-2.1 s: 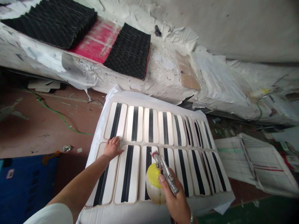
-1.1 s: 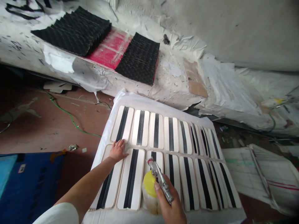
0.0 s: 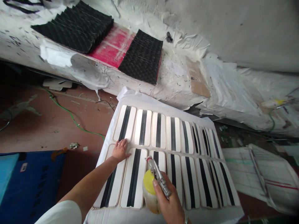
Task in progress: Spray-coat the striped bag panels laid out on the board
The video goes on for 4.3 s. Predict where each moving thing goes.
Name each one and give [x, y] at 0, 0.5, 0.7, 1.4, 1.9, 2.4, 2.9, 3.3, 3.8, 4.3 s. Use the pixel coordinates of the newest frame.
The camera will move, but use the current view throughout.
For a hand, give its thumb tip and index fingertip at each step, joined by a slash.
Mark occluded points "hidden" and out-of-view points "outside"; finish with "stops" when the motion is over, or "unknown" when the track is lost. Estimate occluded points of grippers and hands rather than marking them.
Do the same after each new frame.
metal spray gun with yellow-lidded cup: [155, 182] [158, 166] [160, 186] [164, 192] [149, 167] [145, 177] [141, 193] [134, 196] [122, 192] [135, 192]
left hand: [129, 153]/[128, 142] [129, 153]/[128, 142] [129, 153]/[128, 141] [113, 144]/[108, 137] [112, 143]/[111, 137] [121, 156]/[118, 144] [111, 144]/[109, 138] [109, 142]/[110, 141] [99, 150]/[101, 148] [106, 157]/[104, 152]
right hand: [155, 179]/[153, 177] [158, 168]/[156, 163] [161, 183]/[158, 181] [167, 192]/[163, 185] [152, 168]/[149, 163] [146, 177]/[145, 171] [142, 192]/[141, 187] [135, 196]/[133, 192] [122, 194]/[121, 190] [135, 192]/[134, 186]

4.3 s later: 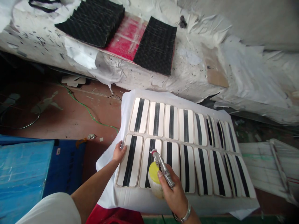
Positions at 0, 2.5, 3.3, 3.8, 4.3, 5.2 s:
metal spray gun with yellow-lidded cup: [159, 172] [151, 142] [145, 161] [148, 154] [150, 142] [156, 145]
right hand: [159, 172]/[157, 168] [152, 143]/[150, 137] [145, 160]/[144, 158] [149, 155]/[146, 148] [152, 144]/[150, 137] [158, 148]/[155, 143]

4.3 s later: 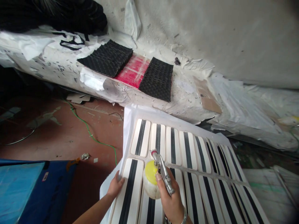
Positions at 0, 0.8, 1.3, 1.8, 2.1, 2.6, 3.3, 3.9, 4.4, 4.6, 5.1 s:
metal spray gun with yellow-lidded cup: [156, 173] [163, 177] [162, 174] [169, 193] [171, 223] outside outside outside outside outside outside
right hand: [158, 176]/[156, 166] [164, 181]/[161, 174] [165, 178]/[162, 171] [172, 197]/[169, 189] outside/[173, 219] outside outside outside outside outside outside

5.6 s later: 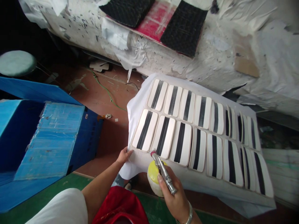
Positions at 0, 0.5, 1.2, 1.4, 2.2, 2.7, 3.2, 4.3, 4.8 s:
metal spray gun with yellow-lidded cup: [159, 173] [152, 186] [151, 191] [155, 182] [154, 185] [153, 180] [161, 160] [148, 210] [158, 216]
left hand: [133, 150]/[132, 148] [129, 156]/[131, 152] [128, 156]/[130, 155] stops
right hand: [160, 176]/[157, 171] [153, 190]/[150, 182] [152, 195]/[149, 184] [157, 186]/[153, 179] [155, 188]/[152, 181] [154, 183]/[151, 175] [162, 162]/[160, 154] [147, 213]/[145, 201] [157, 219]/[155, 207]

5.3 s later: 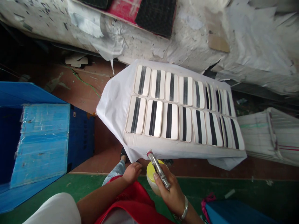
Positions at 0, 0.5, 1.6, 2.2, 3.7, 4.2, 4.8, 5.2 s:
metal spray gun with yellow-lidded cup: [156, 172] [160, 166] [166, 153] [168, 134] [163, 145] [174, 131] [177, 140] [178, 131]
left hand: [142, 170]/[144, 167] [155, 147]/[152, 137] [154, 145]/[155, 138] [152, 147]/[154, 141] [150, 165]/[153, 159] [154, 140]/[154, 133] [156, 139]/[155, 131] [155, 138]/[156, 132]
right hand: [156, 173]/[153, 167] [160, 167]/[157, 161] [167, 153]/[164, 150] [170, 134]/[167, 129] [163, 145]/[160, 143] [174, 132]/[171, 125] [177, 139]/[174, 138] [178, 131]/[175, 127]

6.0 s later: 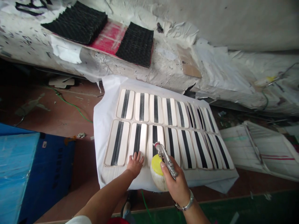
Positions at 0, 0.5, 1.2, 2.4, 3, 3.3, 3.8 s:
metal spray gun with yellow-lidded cup: [162, 165] [160, 163] [165, 170] [168, 187] [170, 211] [170, 223] [175, 211]
left hand: [141, 165]/[144, 157] [141, 165]/[144, 157] [137, 150]/[141, 143] [137, 162]/[139, 158] [132, 175]/[136, 169] [131, 179]/[134, 173] unknown
right hand: [163, 163]/[160, 158] [160, 160]/[158, 157] [166, 169]/[163, 166] [168, 185]/[164, 178] [170, 209]/[165, 204] [170, 220]/[165, 214] [176, 213]/[172, 205]

